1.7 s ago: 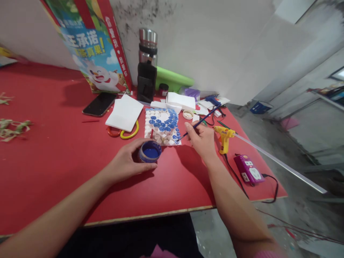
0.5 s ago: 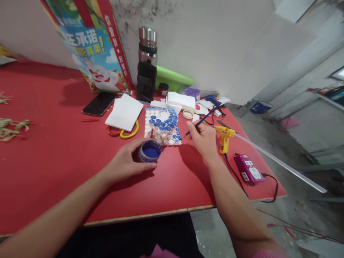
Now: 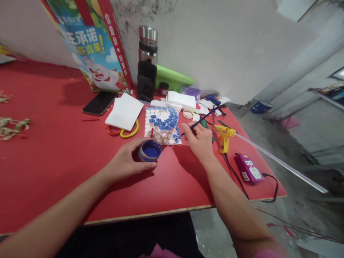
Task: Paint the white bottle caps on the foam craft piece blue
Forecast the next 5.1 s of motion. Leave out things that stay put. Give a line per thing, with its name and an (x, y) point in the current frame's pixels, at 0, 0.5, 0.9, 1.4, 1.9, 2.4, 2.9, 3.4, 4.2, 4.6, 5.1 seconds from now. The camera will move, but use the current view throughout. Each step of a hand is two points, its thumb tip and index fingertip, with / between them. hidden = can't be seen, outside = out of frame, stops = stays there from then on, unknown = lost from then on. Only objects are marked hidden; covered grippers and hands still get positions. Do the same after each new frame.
right hand: (183, 124)/(185, 133) (183, 124)/(186, 134) (182, 126)/(185, 134) (188, 119)/(190, 130) (184, 122)/(190, 130) (183, 126)/(188, 133) (180, 129)/(185, 134) (180, 129)/(185, 135) (181, 130)/(186, 136) (185, 130)/(189, 135) (186, 129)/(190, 134)

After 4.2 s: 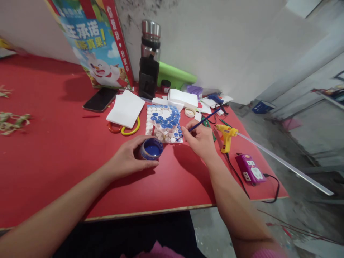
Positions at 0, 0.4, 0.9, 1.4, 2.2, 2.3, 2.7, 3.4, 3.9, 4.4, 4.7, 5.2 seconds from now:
small jar of blue paint: (152, 149) (152, 149) (151, 149) (151, 149) (151, 149) (150, 149) (147, 147) (148, 152) (151, 156) stops
blue-handled paintbrush: (201, 122) (202, 121) (204, 120) (205, 120) (205, 120) (208, 119) (202, 122) (211, 121) (215, 121) (208, 121) (209, 121) (203, 122)
left hand: (161, 162)/(157, 140) (160, 162)/(157, 140) (161, 162)/(157, 140) (161, 161)/(157, 140) (161, 162)/(157, 140) (160, 161)/(156, 140) (157, 157)/(153, 137) (154, 163)/(153, 141) (155, 168)/(156, 146) stops
right hand: (183, 128)/(187, 135) (187, 128)/(191, 133) (188, 127)/(192, 133) (188, 126)/(192, 133) (188, 123)/(193, 130) (193, 117)/(196, 124) (191, 114)/(193, 123) (205, 108)/(202, 124) (209, 108)/(204, 124) (204, 109)/(199, 125) (207, 108)/(200, 124) (189, 117)/(186, 133)

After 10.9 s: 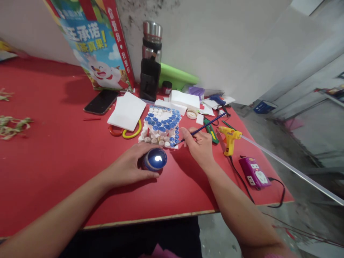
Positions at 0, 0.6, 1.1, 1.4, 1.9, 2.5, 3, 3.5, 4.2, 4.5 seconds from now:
small jar of blue paint: (155, 160) (155, 159) (155, 159) (156, 159) (155, 160) (147, 159) (150, 159) (158, 161) stops
blue-handled paintbrush: (200, 129) (199, 129) (200, 129) (200, 128) (216, 129) (197, 140) (226, 126) (203, 132) (188, 140) (188, 140)
left hand: (160, 174)/(162, 149) (159, 174)/(161, 149) (160, 174)/(162, 149) (160, 174)/(162, 149) (159, 174)/(161, 149) (151, 174)/(154, 149) (154, 173)/(157, 150) (162, 176)/(164, 151) stops
right hand: (181, 128)/(185, 145) (182, 127)/(186, 144) (181, 127)/(185, 143) (180, 127)/(183, 143) (198, 120)/(190, 125) (184, 129)/(189, 124) (207, 118)/(193, 121) (186, 135)/(185, 142) (165, 150)/(169, 156) (166, 150)/(170, 154)

